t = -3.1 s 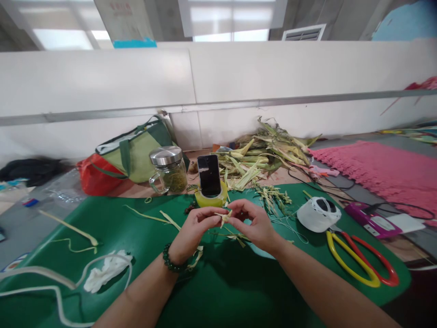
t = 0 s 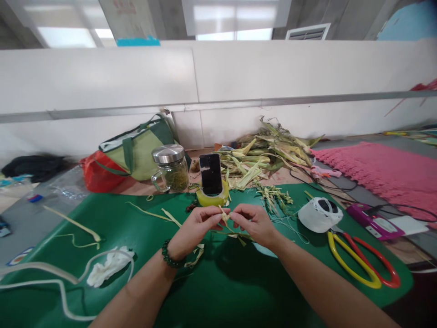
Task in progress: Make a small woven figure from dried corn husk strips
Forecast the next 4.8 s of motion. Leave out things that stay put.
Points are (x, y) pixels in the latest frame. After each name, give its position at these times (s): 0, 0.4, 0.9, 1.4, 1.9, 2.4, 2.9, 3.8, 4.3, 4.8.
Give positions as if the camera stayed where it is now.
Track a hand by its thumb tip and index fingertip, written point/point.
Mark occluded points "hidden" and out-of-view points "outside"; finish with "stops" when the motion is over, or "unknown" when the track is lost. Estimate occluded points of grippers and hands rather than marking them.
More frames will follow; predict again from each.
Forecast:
right hand: (230, 214)/(232, 224) (230, 215)/(234, 227) (230, 215)/(232, 222) (231, 215)/(232, 222) (231, 213)/(231, 217) (229, 218)/(227, 220) (230, 217)/(229, 223) (231, 213)/(234, 218) (232, 216)/(233, 220) (231, 220)/(229, 215)

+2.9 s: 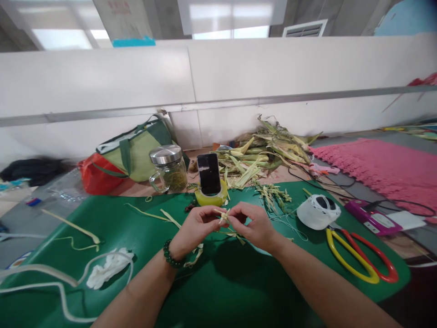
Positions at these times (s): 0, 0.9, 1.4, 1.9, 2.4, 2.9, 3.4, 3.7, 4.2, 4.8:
left hand: (231, 221)/(229, 216) (231, 219)/(226, 216) (228, 220)/(226, 216) (227, 223)/(232, 208) (231, 222)/(225, 213) (229, 219)/(228, 215) (230, 224)/(232, 219) (230, 226)/(230, 222) (235, 227)/(229, 223) (228, 230)/(230, 228)
right hand: (228, 217)/(227, 222) (229, 213)/(232, 218) (230, 216)/(231, 220) (229, 219)/(227, 215) (228, 213)/(232, 219) (230, 216)/(226, 219) (235, 219)/(231, 223) (234, 221)/(231, 224) (234, 221)/(232, 225) (235, 224)/(232, 230)

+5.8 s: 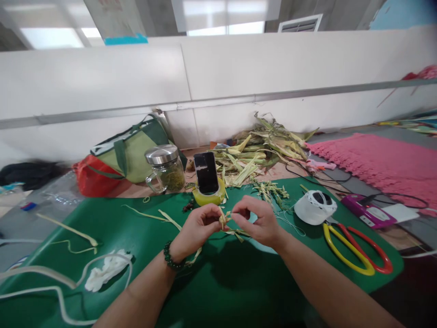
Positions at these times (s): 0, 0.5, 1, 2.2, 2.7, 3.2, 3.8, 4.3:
left hand: (230, 224)/(224, 221) (228, 219)/(219, 214) (230, 222)/(219, 215) (224, 219)/(223, 215) (230, 220)/(224, 216) (231, 222)/(229, 213) (222, 213)/(227, 214) (221, 215)/(228, 215)

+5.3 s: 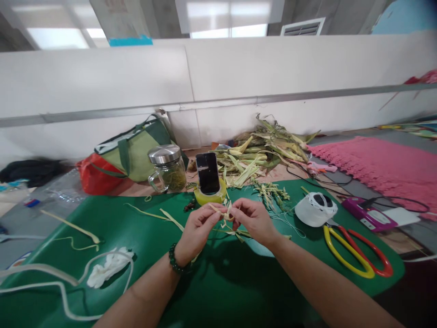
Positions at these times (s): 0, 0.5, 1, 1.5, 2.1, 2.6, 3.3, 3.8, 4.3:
left hand: (224, 212)/(229, 217) (230, 220)/(233, 211) (219, 221)/(227, 205) (225, 214)/(230, 207) (226, 218)/(228, 213) (228, 219)/(232, 219) (226, 217)/(227, 206) (228, 217)/(231, 204) (224, 212)/(230, 204)

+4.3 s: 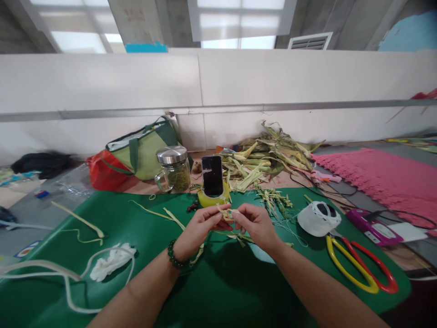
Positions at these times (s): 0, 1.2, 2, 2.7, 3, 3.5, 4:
left hand: (228, 214)/(233, 207) (226, 211)/(234, 208) (225, 212)/(234, 207) (231, 215)/(236, 212) (233, 224)/(236, 212) (233, 218)/(236, 216) (229, 215)/(230, 220)

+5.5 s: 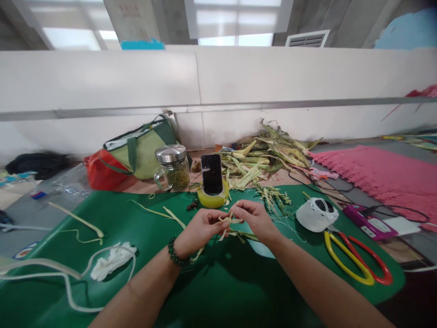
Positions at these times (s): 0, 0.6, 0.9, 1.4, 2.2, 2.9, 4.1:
left hand: (237, 223)/(237, 227) (232, 212)/(231, 227) (229, 210)/(234, 218) (223, 206)/(231, 213) (228, 208)/(230, 220) (225, 207)/(228, 220) (225, 207)/(229, 220)
right hand: (232, 207)/(231, 215) (226, 214)/(229, 217) (229, 211)/(231, 216) stops

